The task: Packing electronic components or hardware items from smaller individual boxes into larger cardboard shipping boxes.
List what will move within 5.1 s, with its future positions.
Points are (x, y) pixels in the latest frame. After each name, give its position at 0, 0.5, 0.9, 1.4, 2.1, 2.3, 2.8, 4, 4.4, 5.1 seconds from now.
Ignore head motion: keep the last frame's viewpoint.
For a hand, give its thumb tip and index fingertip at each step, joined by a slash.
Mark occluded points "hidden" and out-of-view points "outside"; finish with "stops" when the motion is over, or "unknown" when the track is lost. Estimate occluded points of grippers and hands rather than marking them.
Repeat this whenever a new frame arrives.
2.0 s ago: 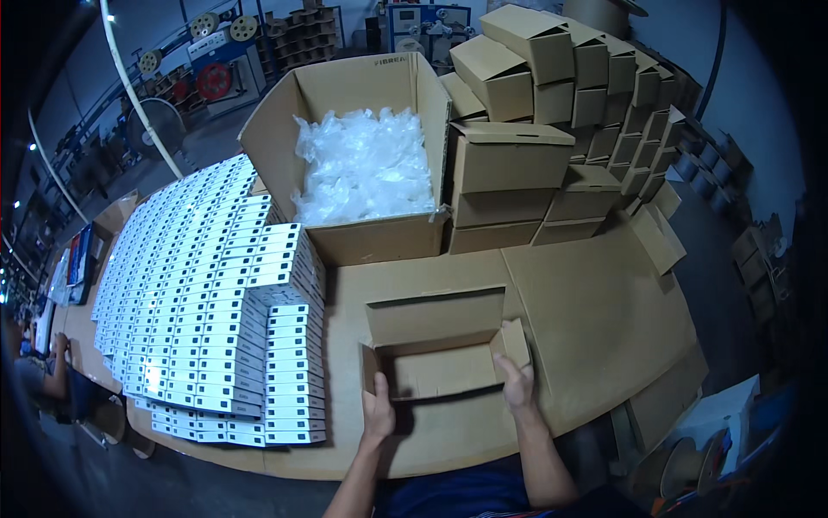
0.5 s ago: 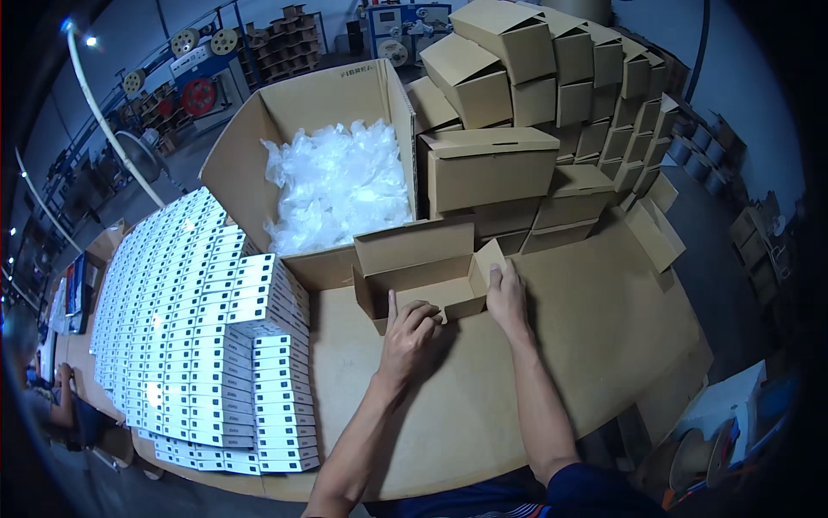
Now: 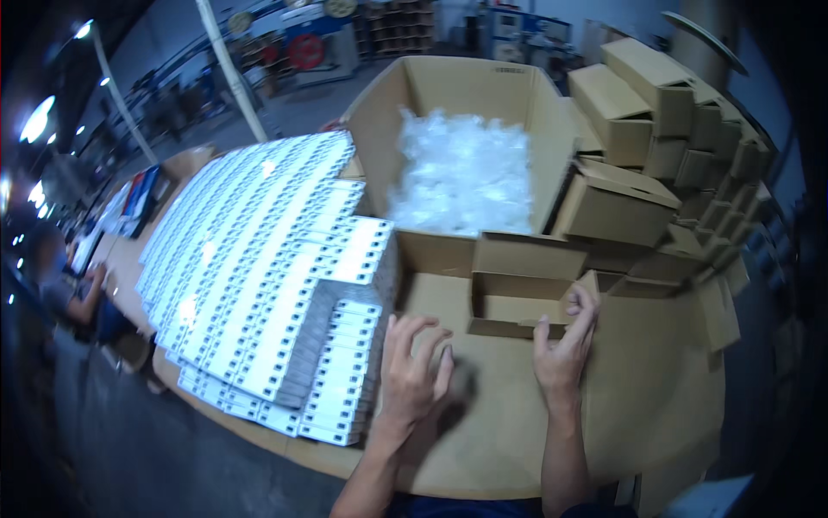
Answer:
small white product box: (344, 276) (336, 291) (347, 326) (486, 234) (466, 112) (488, 113) (518, 96) (512, 408) (517, 416) (512, 422)
clear plastic bag: hidden hidden hidden hidden (435, 125) (451, 123) (477, 109) (468, 406) (477, 415) (467, 433)
left hand: (444, 353)/(445, 335) (354, 328)/(348, 293) (363, 355)/(364, 334) (414, 211)/(416, 186) (419, 106)/(419, 105) (425, 102)/(422, 106) (402, 73)/(394, 89) (451, 401)/(444, 379) (461, 428)/(470, 419) (473, 416)/(468, 409)
right hand: (541, 318)/(572, 287) (402, 306)/(377, 260) (407, 343)/(407, 302) (496, 236)/(475, 232) (450, 126)/(456, 124) (471, 114)/(476, 129) (497, 106)/(497, 115) (489, 428)/(495, 425) (492, 436)/(498, 429) (497, 443)/(501, 437)

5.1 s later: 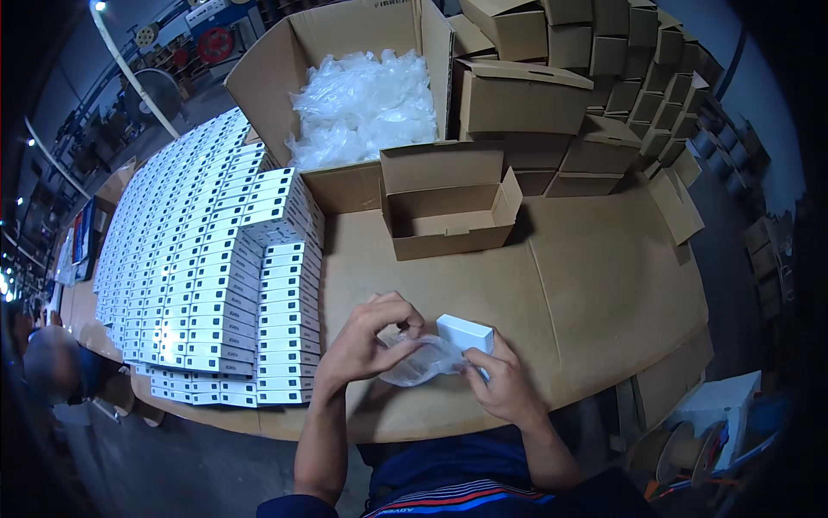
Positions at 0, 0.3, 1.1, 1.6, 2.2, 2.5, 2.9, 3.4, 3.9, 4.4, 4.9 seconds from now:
small white product box: (464, 338) (477, 348) (480, 339) (506, 304) (456, 298) (426, 318) (430, 319) (424, 320) (429, 337) stops
clear plastic bag: (422, 360) (441, 337) (441, 326) (425, 339) (442, 353) (440, 358) (433, 355) (427, 342) (429, 341) (416, 339) (426, 339)
left hand: (421, 339)/(412, 332) (392, 322)/(382, 302) (422, 351)/(407, 329) (436, 349)/(422, 332) (448, 364)/(435, 334) (450, 364)/(432, 329) (404, 340)/(417, 326) (380, 326)/(402, 310) (387, 337)/(393, 304) (364, 324)/(381, 299) (379, 334)/(400, 306)
right hand: (460, 367)/(463, 360) (465, 356)/(468, 358) (471, 337)/(460, 347) (512, 324)/(507, 298) (488, 311)/(472, 307) (464, 321)/(437, 307) (465, 326)/(440, 299) (454, 319)/(448, 308) (468, 308)/(462, 306) (438, 328)/(427, 319) (451, 334)/(441, 329)

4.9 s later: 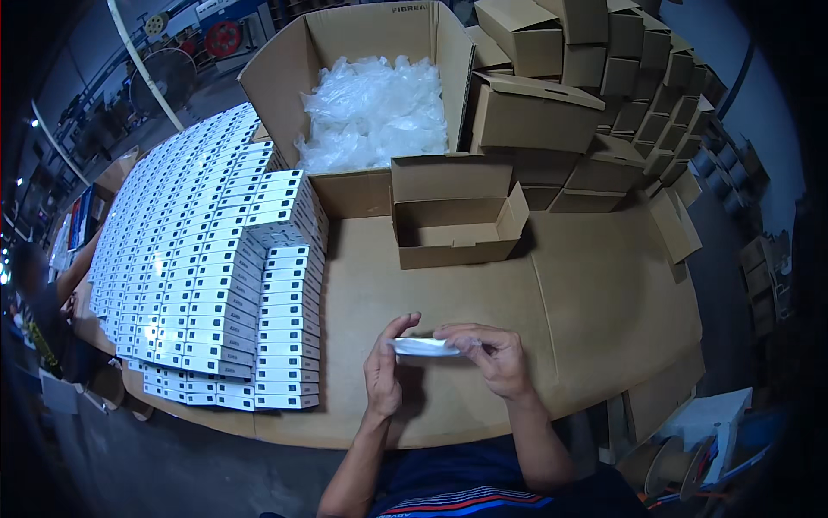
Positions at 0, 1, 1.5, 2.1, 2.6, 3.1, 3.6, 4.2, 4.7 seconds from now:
small white product box: (427, 347) (436, 341) (434, 355) (441, 350) (431, 348) (470, 238) (503, 205) stops
clear plastic bag: (430, 348) (438, 337) (432, 352) (444, 348) (431, 349) (468, 235) (504, 203) stops
left hand: (383, 342)/(404, 314) (404, 333)/(417, 333) (391, 334)/(404, 332) (435, 364)/(435, 347) (435, 358)/(433, 340) (438, 303)/(429, 265) (458, 256)/(460, 237) (448, 256)/(457, 231) (297, 275)/(275, 229)
right hand: (455, 344)/(445, 339) (462, 353)/(464, 341) (441, 364)/(436, 345) (455, 353)/(456, 325) (457, 360)/(451, 347) (485, 267)/(493, 251) (506, 215)/(512, 208) (495, 240)/(513, 211) (396, 274)/(384, 227)

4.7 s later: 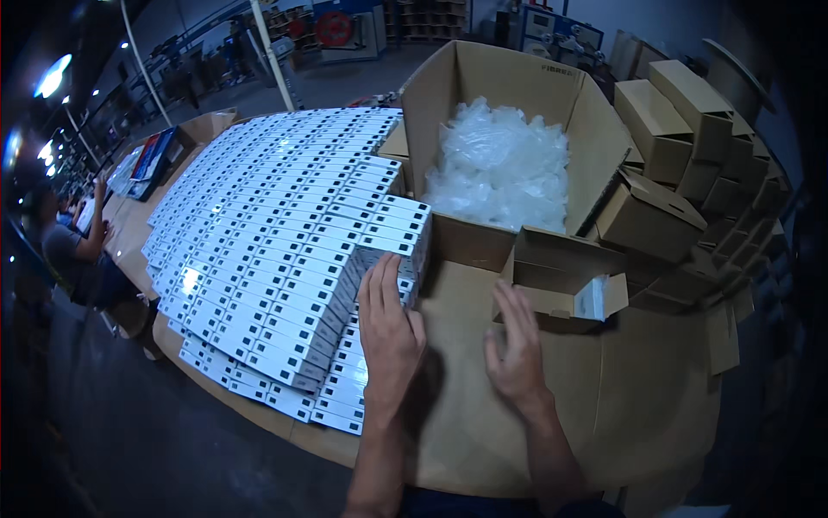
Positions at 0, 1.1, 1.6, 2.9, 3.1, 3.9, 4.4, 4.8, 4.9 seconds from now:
small white product box: (386, 246) (477, 274) (565, 159) (518, 385) (535, 384) (529, 387) (522, 395) (516, 405) (515, 409)
left hand: (402, 309)/(397, 260) (453, 320)/(470, 309) (470, 158)/(478, 139) (458, 397)/(469, 414) (433, 403)/(452, 403) (452, 390)/(458, 401) (483, 401)/(487, 396) (478, 399)/(472, 395) (475, 391)/(469, 386)
right hand: (494, 335)/(499, 290) (482, 296)/(468, 283) (541, 192)/(548, 149) (522, 396)/(506, 400) (545, 391)/(531, 394) (516, 400)/(505, 403) (501, 413)/(508, 406) (503, 421)/(508, 414) (501, 426)/(506, 419)

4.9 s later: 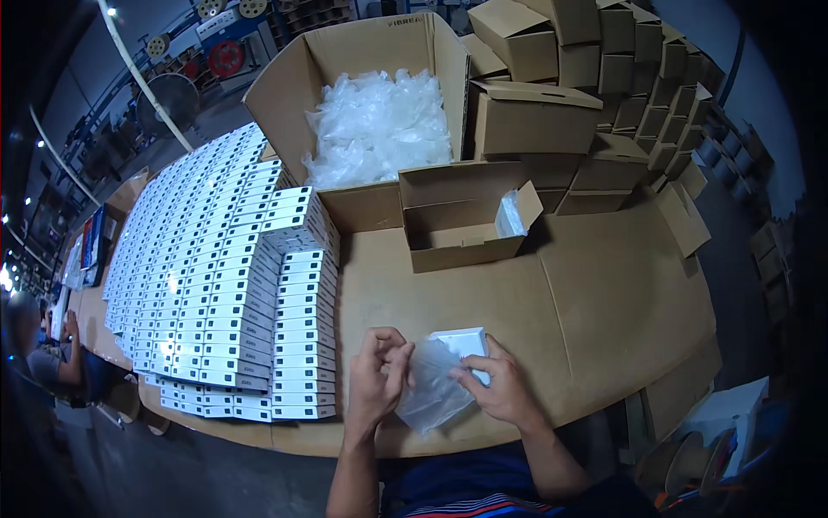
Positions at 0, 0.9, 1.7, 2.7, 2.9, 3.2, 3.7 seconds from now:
small white product box: (459, 352) (492, 299) (437, 337) (436, 350) (442, 352) (448, 358) (444, 350)
clear plastic bag: (431, 386) (436, 361) (444, 373) (437, 347) (439, 350) (445, 357) (444, 347)
left hand: (408, 345)/(400, 342) (447, 377)/(434, 356) (450, 382)/(433, 347) (389, 348)/(394, 318) (386, 346)/(399, 320) (426, 362)/(436, 347) (405, 345)/(424, 346)
right hand: (453, 374)/(458, 365) (507, 314)/(531, 271) (477, 340)/(440, 320) (475, 339)/(471, 323) (458, 354)/(461, 324) (465, 363)/(466, 349) (482, 362)/(481, 349)

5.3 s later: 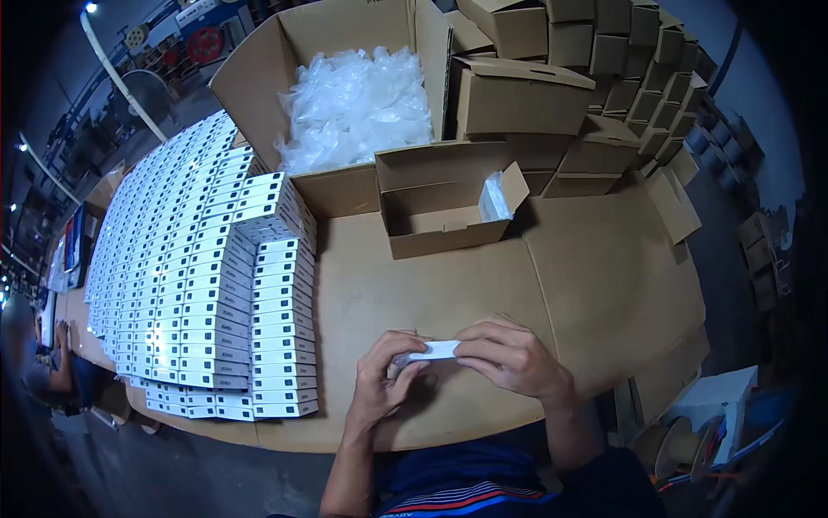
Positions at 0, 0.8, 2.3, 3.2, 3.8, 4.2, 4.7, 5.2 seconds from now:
small white product box: (433, 350) (492, 186) (487, 202) stops
clear plastic bag: (431, 351) (490, 180) (486, 201) stops
small white product box: (255, 211) (255, 211) (246, 203) (342, 172) (368, 51) (336, 30) (390, 39) (438, 285)
clear plastic bag: hidden hidden hidden hidden (332, 86) (333, 62) (330, 60) (401, 318)
left hand: (426, 363)/(420, 344) (414, 277)/(401, 233) (288, 251)/(254, 216) (317, 218)/(313, 195) (327, 89)/(320, 88) (311, 40)/(317, 36) (234, 75)/(280, 64) (344, 319)/(358, 326)
right hand: (463, 363)/(463, 351) (502, 211)/(510, 198) (308, 230)/(285, 174) (368, 202)/(346, 204) (368, 83)/(358, 60) (327, 66)/(327, 45) (361, 72)/(358, 89) (434, 322)/(424, 322)

